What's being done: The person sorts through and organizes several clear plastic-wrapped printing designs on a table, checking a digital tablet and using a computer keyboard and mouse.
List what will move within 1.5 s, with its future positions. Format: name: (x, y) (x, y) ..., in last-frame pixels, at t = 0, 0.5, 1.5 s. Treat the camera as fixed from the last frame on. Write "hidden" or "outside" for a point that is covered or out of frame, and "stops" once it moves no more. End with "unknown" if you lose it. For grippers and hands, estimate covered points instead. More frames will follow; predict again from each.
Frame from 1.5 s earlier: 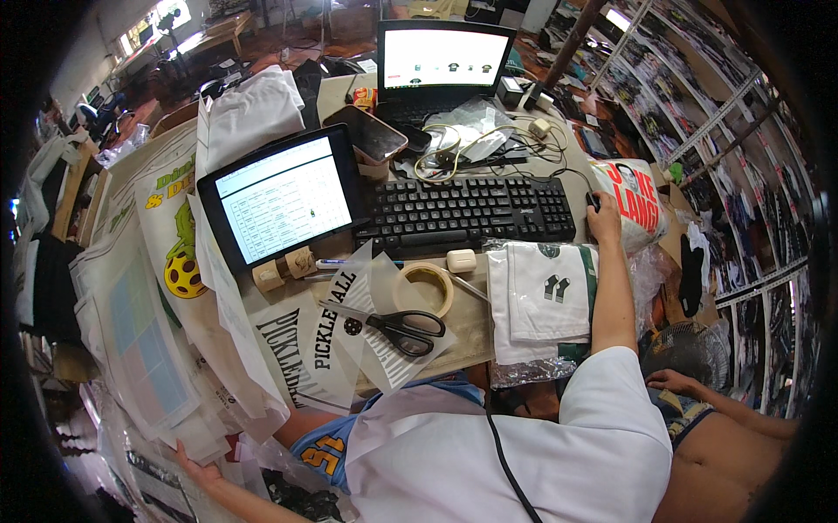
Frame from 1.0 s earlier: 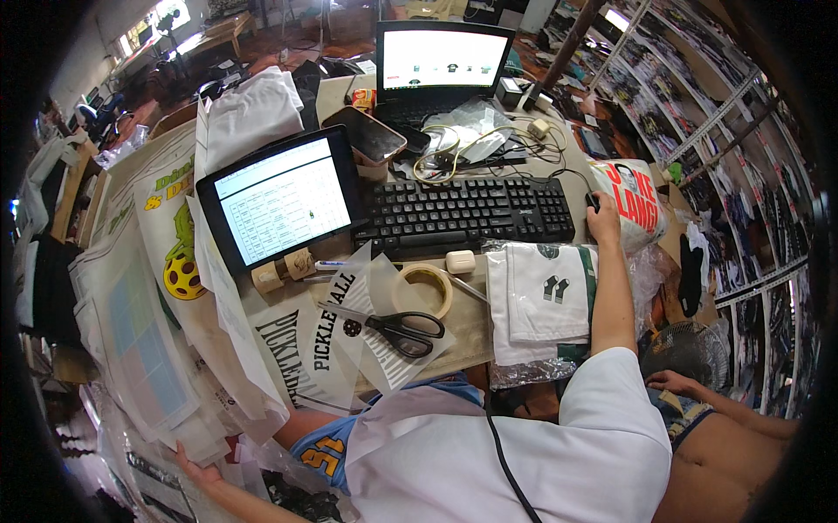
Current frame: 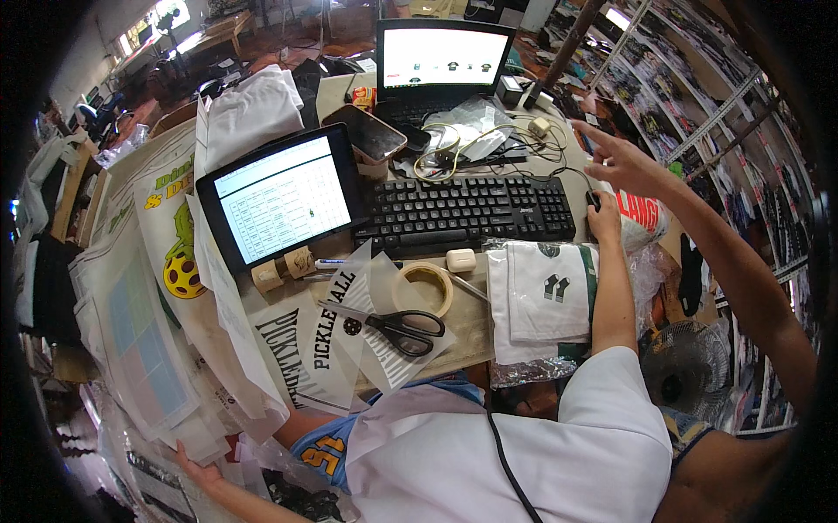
stack of translucent print sheets with pastel block design: (141, 331) (141, 333) (144, 356)

